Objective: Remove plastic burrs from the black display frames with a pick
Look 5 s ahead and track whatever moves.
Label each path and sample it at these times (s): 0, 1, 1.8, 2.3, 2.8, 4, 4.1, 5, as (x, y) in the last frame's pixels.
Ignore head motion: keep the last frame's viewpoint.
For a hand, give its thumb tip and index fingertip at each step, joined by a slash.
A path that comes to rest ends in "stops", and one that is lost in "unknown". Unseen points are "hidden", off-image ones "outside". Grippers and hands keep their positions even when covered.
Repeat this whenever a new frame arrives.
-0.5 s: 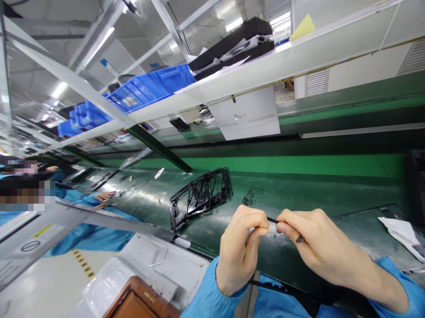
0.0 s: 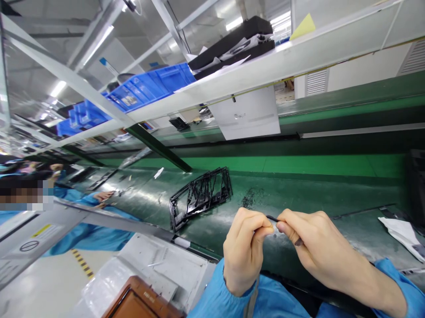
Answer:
black plastic display frame: (292, 256) (306, 240) (302, 241) (310, 235) (298, 246) (347, 216) (349, 216) (340, 208)
thin metal pick with pink handle: hidden (318, 210) (317, 202) (317, 198) hidden (318, 207) (319, 207) (312, 197)
left hand: (269, 226)/(272, 230) (242, 231)/(246, 233) (251, 218)/(256, 225) (249, 225)/(255, 225) (234, 228)/(242, 232) (263, 219)/(271, 219) (270, 219)/(276, 218) (271, 223)/(276, 234)
right hand: (284, 223)/(297, 241) (302, 194)/(308, 211) (297, 195)/(306, 207) (305, 188)/(311, 199) (291, 195)/(293, 207) (287, 191)/(283, 209) (288, 191)/(283, 208) (290, 182)/(287, 204)

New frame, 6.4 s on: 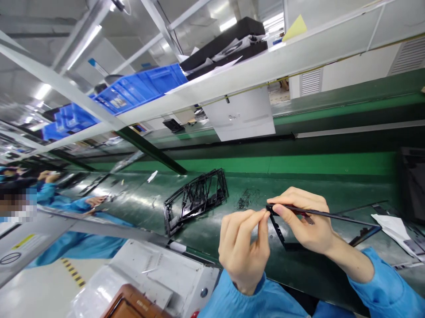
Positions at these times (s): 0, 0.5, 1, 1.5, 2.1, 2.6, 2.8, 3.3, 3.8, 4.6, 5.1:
black plastic display frame: (322, 225) (327, 225) (328, 234) (326, 243) (323, 249) (326, 249) (325, 250) (326, 248) (320, 242) (320, 241) (316, 238)
left hand: (263, 213)/(268, 215) (273, 244)/(280, 242) (274, 212)/(280, 213) (287, 215)/(285, 220) (292, 226)/(295, 222) (261, 206)/(261, 203) (253, 198)/(248, 196) (245, 194)/(244, 192) (245, 195)/(243, 190) (245, 192)/(242, 187) (254, 205)/(259, 201)
right hand: (275, 206)/(268, 205) (287, 190)/(280, 192) (296, 183)/(290, 186) (297, 185)/(289, 189) (294, 183)/(288, 194) (297, 180)/(291, 193) (296, 179)/(289, 191) (298, 176)/(294, 191) (297, 171)/(297, 187) (300, 169)/(300, 185) (299, 168)/(300, 184)

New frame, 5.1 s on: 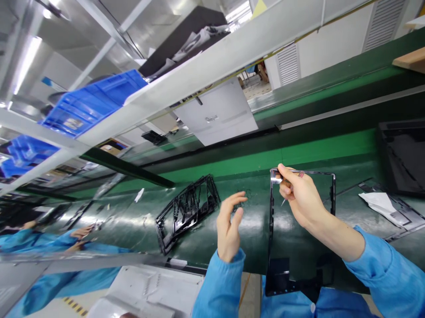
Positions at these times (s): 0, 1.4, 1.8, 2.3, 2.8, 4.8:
black plastic display frame: (301, 232) (294, 237) (296, 232) (255, 220) (239, 218) (253, 221)
thin metal pick with pink handle: (288, 192) (283, 201) (286, 206) (293, 202) (301, 197) (304, 192)
left hand: (241, 207)/(247, 202) (262, 234)/(266, 258) (263, 236)/(255, 257) (222, 216)/(234, 229) (196, 219)/(211, 230) (223, 243)/(231, 228)
right hand: (275, 163)/(282, 178) (253, 195)/(254, 217) (253, 199)/(255, 218) (259, 208)/(259, 223) (272, 198)/(290, 214) (274, 195)/(285, 208)

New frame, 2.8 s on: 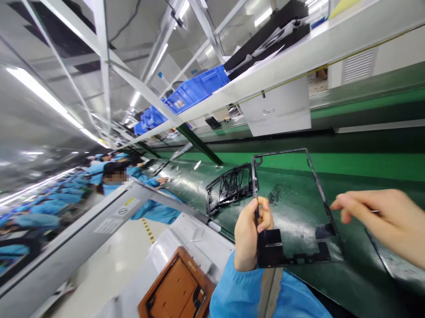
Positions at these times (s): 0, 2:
black plastic display frame: (292, 210) (301, 218)
left hand: (257, 197)/(263, 211) (269, 227)/(274, 217)
right hand: (334, 202)/(350, 226) (334, 200)/(341, 217)

